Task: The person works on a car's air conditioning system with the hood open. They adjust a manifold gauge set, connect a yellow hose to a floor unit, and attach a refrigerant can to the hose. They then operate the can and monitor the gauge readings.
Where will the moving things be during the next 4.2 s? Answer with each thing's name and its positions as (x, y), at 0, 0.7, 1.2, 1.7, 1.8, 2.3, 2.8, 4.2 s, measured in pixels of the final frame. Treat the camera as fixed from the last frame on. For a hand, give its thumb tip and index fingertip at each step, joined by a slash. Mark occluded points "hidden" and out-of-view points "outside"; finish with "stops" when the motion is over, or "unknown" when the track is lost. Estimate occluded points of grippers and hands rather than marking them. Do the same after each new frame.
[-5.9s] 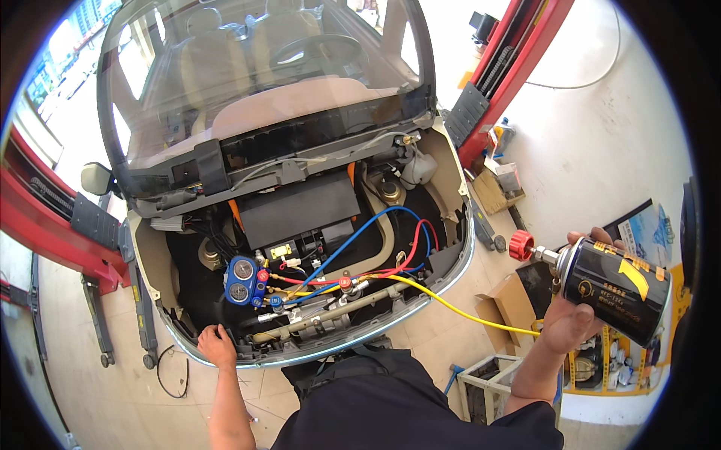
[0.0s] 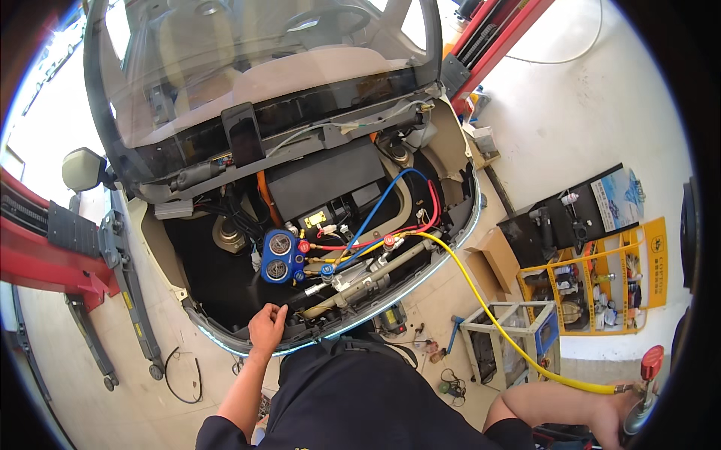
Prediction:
black and yellow refrigerant can with red tap: hidden (603, 418) (621, 425) (619, 415) (607, 398) (637, 355) (630, 266) (617, 176)
yellow charging hose: (487, 309) (483, 311) (485, 320) (487, 310) (484, 306) (494, 299) (536, 243) (489, 220)
left hand: (285, 307)/(277, 313) (284, 307)/(277, 313) (285, 307)/(278, 313) (283, 307)/(276, 314) (284, 307)/(277, 314) (287, 308)/(278, 315) (274, 307)/(271, 311) (326, 369)/(324, 371)

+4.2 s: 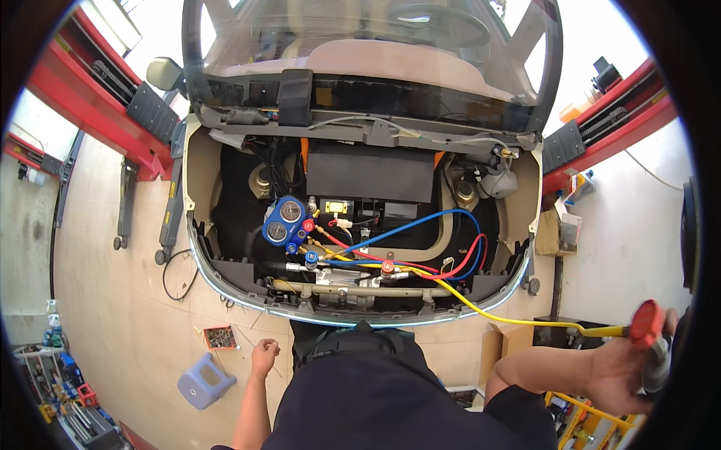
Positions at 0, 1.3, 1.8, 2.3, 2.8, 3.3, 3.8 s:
black and yellow refrigerant can with red tap: (658, 362) hidden hidden (659, 320) (654, 324) (654, 325) (648, 330)
left hand: (275, 343)/(274, 344) (262, 284)/(254, 278) (313, 228)/(308, 225) (306, 224)/(317, 230) (318, 223)/(307, 235) (320, 222)/(308, 234) unknown

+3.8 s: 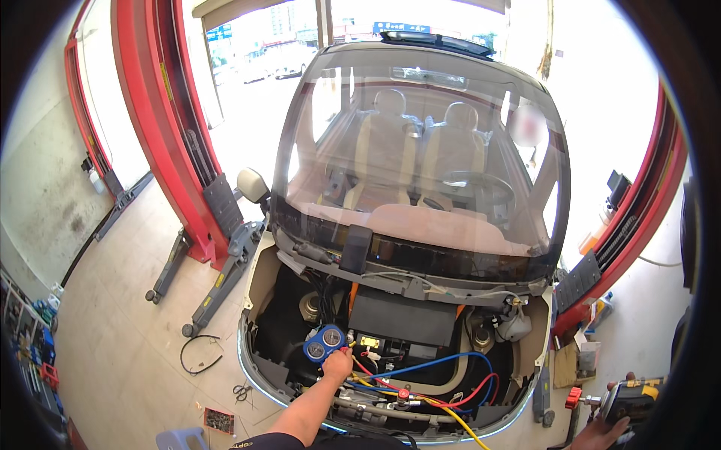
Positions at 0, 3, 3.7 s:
black and yellow refrigerant can with red tap: (631, 404) (492, 399) (396, 376)
yellow charging hose: (460, 421) (524, 442) (521, 415)
right hand: (626, 420)/(636, 394) (464, 414)/(488, 395) (390, 378)/(398, 379)

